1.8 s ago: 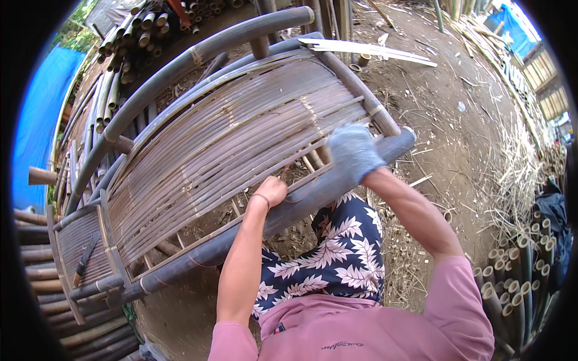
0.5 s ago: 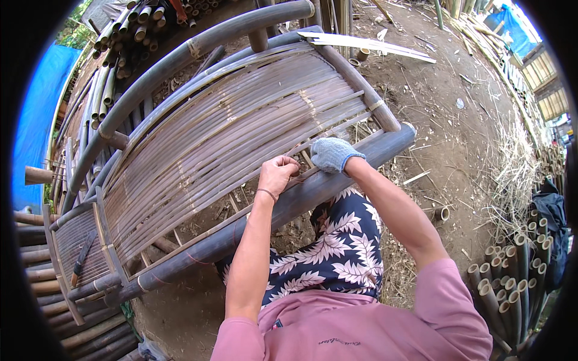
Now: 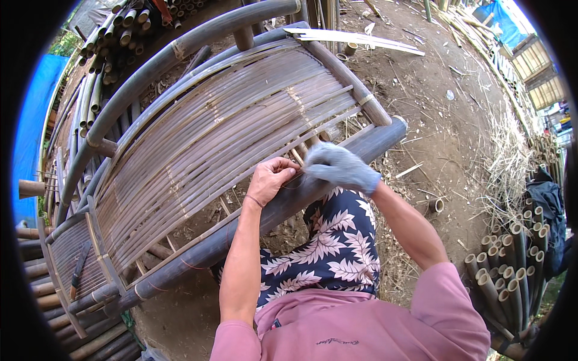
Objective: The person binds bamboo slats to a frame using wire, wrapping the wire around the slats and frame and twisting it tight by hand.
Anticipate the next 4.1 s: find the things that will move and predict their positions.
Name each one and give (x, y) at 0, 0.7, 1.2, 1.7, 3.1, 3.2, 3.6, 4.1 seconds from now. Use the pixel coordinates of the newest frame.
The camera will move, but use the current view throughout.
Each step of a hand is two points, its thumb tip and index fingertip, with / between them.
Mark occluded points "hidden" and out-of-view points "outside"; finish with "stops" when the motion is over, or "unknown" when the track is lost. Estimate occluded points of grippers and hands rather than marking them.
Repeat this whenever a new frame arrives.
thin copper wire: (296, 180) (313, 190) (333, 197) (330, 178) (309, 161) (314, 172) (317, 181) (321, 176)
left hand: (293, 170)/(295, 169) (296, 159)/(300, 166) (291, 157)/(294, 162) (394, 218)/(392, 208) (297, 178)/(299, 186) (296, 179)/(297, 188) (298, 176)/(296, 181) (237, 256)/(219, 260)
right hand: (312, 173)/(308, 168) (329, 207)/(350, 196) (530, 241)/(525, 252) unknown

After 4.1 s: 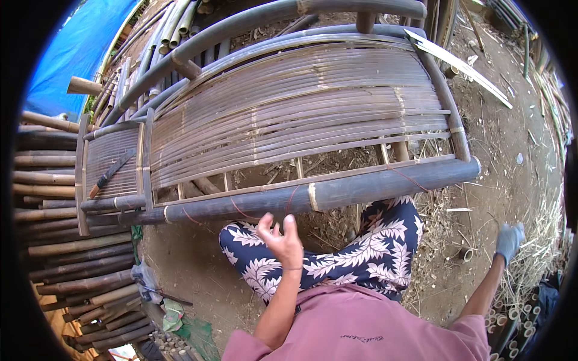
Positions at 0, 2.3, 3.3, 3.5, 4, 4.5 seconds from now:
thin copper wire: (291, 197) (303, 167) (343, 191) (322, 193) (325, 193) (327, 203)
left hand: (295, 216)/(275, 213) (300, 168)/(302, 171) (310, 177)/(304, 172) (313, 178)/(311, 173) (315, 175)/(315, 177) (312, 180)/(309, 176)
right hand: (509, 220)/(513, 225) (308, 175)/(309, 164) (348, 222)/(366, 214) (328, 213)/(334, 216) (329, 208)/(339, 208) (344, 231)/(344, 225)

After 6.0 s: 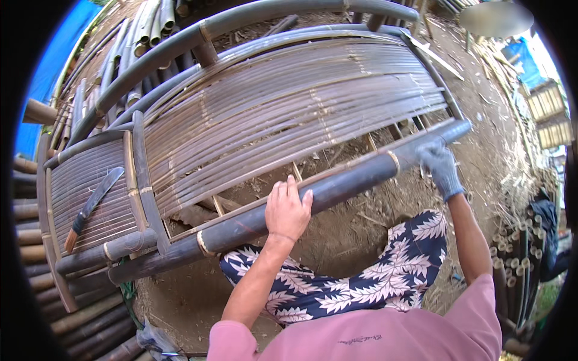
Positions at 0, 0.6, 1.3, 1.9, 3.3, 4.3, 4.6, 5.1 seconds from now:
thin copper wire: (339, 171) (290, 174) (389, 213) (345, 206) (305, 212) (364, 184) stops
thin copper wire: (245, 235) (245, 235) (245, 235) (245, 235) hidden (261, 239) (230, 291) (234, 211)
left hand: (308, 192)/(290, 177) (282, 176)/(282, 175) (361, 223)/(354, 223) (500, 88)/(473, 70) (298, 185)/(293, 184) (304, 256)/(307, 254) (252, 253)/(225, 227) (219, 213)/(216, 212)
right hand: (417, 151)/(416, 153) (298, 167)/(298, 167) (477, 237)/(474, 239) (454, 246)/(459, 247) (321, 221)/(325, 218) (305, 245)/(304, 233) (263, 316)/(258, 302) (261, 189)/(264, 186)

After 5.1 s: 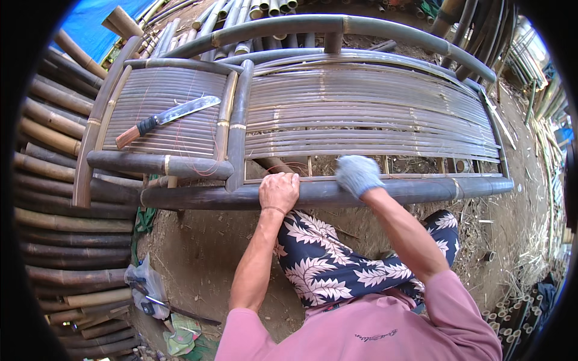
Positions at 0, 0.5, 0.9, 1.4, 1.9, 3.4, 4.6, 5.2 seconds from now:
thin copper wire: (314, 180) (314, 175) (348, 199) (363, 206) (301, 170) (391, 196) (367, 199) (367, 199)
long bamboo slat: (415, 154) (415, 154) (415, 154) (415, 154) (415, 154) (423, 154) (385, 166) (381, 179)
left hand: (303, 175)/(297, 175) (303, 168)/(302, 167) (332, 225)/(330, 221) (422, 254)/(419, 249) (299, 163)/(298, 162) (297, 164)/(293, 153) (310, 161)/(301, 163) (295, 171)/(289, 174)
right hand: (348, 171)/(349, 170) (329, 173)/(330, 165) (383, 247)/(376, 235) (490, 218)/(481, 218) (346, 140)/(340, 147) (502, 245)/(506, 246) (474, 171)/(476, 157) (400, 172)/(400, 171)

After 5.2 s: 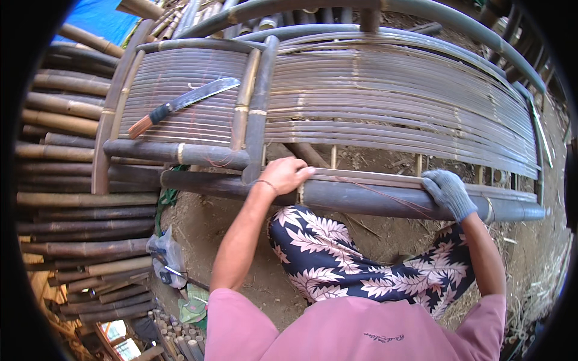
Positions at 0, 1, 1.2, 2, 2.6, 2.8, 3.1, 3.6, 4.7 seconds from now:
thin copper wire: (384, 194) (384, 194) (384, 194) (356, 196) (376, 188) (374, 154) (333, 176) (328, 176) (396, 212)
long bamboo slat: (406, 180) (410, 180) (414, 180) (441, 184) stops
left hand: (312, 167)/(307, 167) (254, 170)/(254, 171) (280, 173)/(274, 159) (311, 200)/(320, 173) (363, 186)/(366, 182) (300, 143)/(298, 143) (316, 160)/(315, 159) (321, 165)/(319, 167) (323, 170)/(322, 165)
right hand: (426, 180)/(427, 178) (392, 190)/(395, 175) (389, 190)/(394, 176) (374, 229)/(373, 215) (367, 207)/(374, 182) (461, 156)/(455, 159) (372, 163)/(375, 163) (340, 172)/(339, 157) unknown

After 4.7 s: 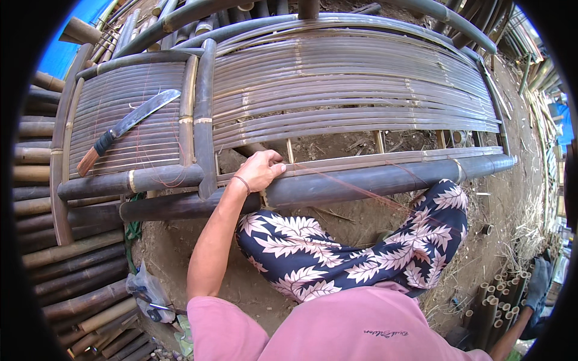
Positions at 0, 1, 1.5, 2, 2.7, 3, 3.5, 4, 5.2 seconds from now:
thin copper wire: (408, 173) hidden hidden hidden (387, 159) (379, 159) (403, 138) (358, 155) (364, 162)
thin copper wire: (366, 192) (304, 173) (310, 166) (314, 180) hidden hidden hidden hidden (287, 180)
left hand: (282, 166)/(281, 161) (288, 165)/(290, 173) (288, 167)/(289, 174) (287, 168)/(287, 171) (373, 160)/(375, 158) (367, 165)/(375, 160) (347, 126)/(343, 124) (365, 150)/(361, 147) (360, 157)/(353, 156)
right hand: (539, 268)/(543, 256) (313, 175)/(326, 175) (327, 151)/(335, 153) (344, 199)/(345, 193) (403, 174)/(412, 168) (392, 169)/(393, 169) (479, 138)/(472, 140) (372, 149)/(370, 148) (385, 164)/(393, 159)

